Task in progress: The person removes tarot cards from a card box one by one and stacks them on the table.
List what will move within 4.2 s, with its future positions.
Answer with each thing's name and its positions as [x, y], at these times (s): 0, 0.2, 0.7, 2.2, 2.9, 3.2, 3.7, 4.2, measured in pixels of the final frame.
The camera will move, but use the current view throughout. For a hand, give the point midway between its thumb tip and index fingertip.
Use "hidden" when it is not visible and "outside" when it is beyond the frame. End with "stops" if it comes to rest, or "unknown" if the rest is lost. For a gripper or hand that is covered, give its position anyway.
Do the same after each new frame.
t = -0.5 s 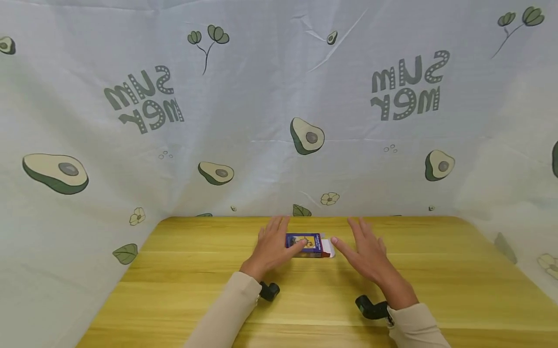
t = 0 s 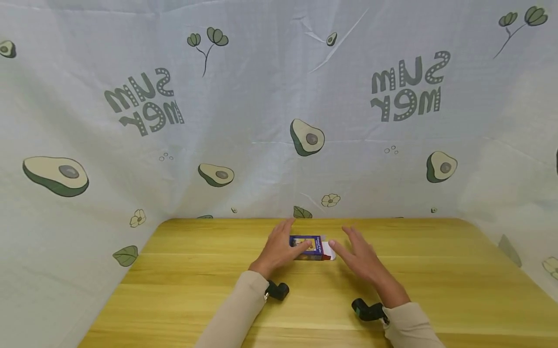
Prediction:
left hand: [313, 231] [316, 234] [320, 245] [318, 241] [316, 245] stops
right hand: [348, 235] [344, 234] [338, 233] [333, 231] [329, 238] [329, 240] [330, 245] [333, 244]

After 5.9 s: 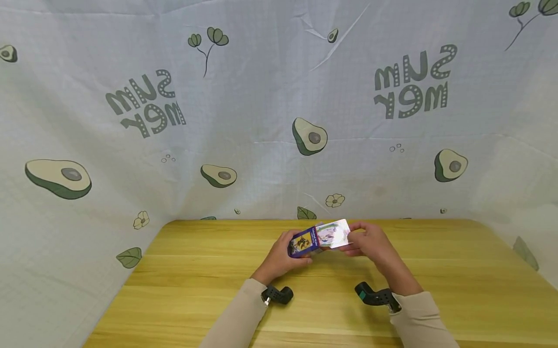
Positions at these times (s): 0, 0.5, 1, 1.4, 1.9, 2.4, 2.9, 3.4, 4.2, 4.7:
tarot card with green wreath: [330, 235] [340, 230] [348, 229] [353, 233] [355, 240] [353, 245] [353, 254] [352, 259] [353, 262] [353, 265]
right hand: [360, 235] [369, 230] [375, 227] [377, 227] [377, 228] [373, 231] [373, 240] [372, 247] [372, 250] [372, 253]

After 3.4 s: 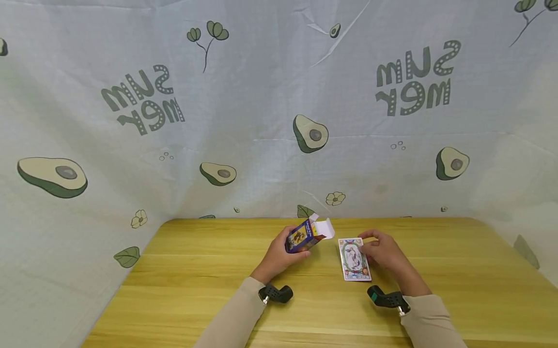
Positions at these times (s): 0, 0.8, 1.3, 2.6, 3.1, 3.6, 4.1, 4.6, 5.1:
right hand: [373, 245] [373, 248] [373, 251] [375, 248] [371, 237] [362, 227] [348, 227] [341, 235] [336, 240]

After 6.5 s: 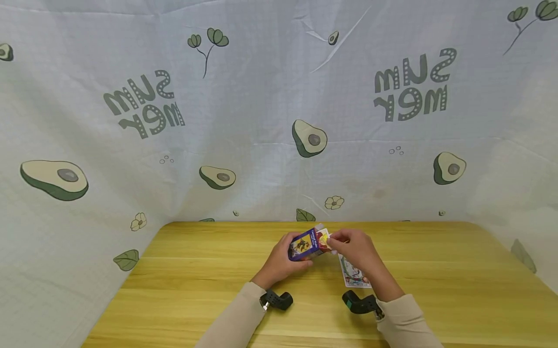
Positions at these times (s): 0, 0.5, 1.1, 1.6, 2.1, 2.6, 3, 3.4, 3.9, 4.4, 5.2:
colorful Lovers tarot card: [323, 239] [326, 238] [329, 236] [332, 235] [335, 233] [340, 233] [345, 232] [348, 232] [353, 232] [355, 237] [357, 242]
right hand: [340, 243] [347, 240] [355, 235] [362, 232] [367, 233] [373, 235] [376, 235] [380, 233] [384, 232] stops

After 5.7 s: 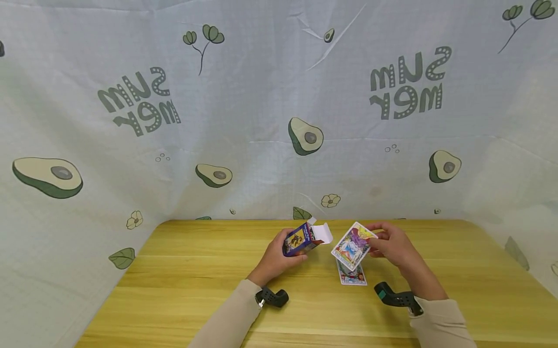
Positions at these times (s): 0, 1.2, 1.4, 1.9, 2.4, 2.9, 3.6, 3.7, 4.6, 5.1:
tarot card with green wreath: [351, 273] [351, 273] [351, 273] [351, 273] [351, 273] [351, 273] [327, 263] [325, 264] hidden hidden
colorful Lovers tarot card: [354, 246] [356, 257] [356, 258] [355, 262] [355, 264] [353, 264] [343, 262] stops
right hand: [378, 236] [375, 242] [375, 243] [373, 247] [370, 249] [369, 250] [365, 249] [365, 249] [366, 252] [364, 253]

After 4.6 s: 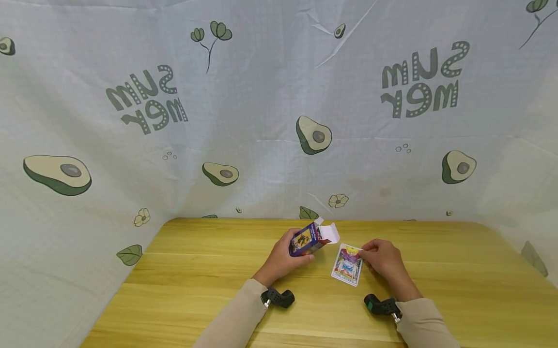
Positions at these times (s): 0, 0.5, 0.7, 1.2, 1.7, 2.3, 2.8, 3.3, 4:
right hand: [375, 254] [373, 255] [372, 255] [371, 255] [374, 256] [361, 270] stops

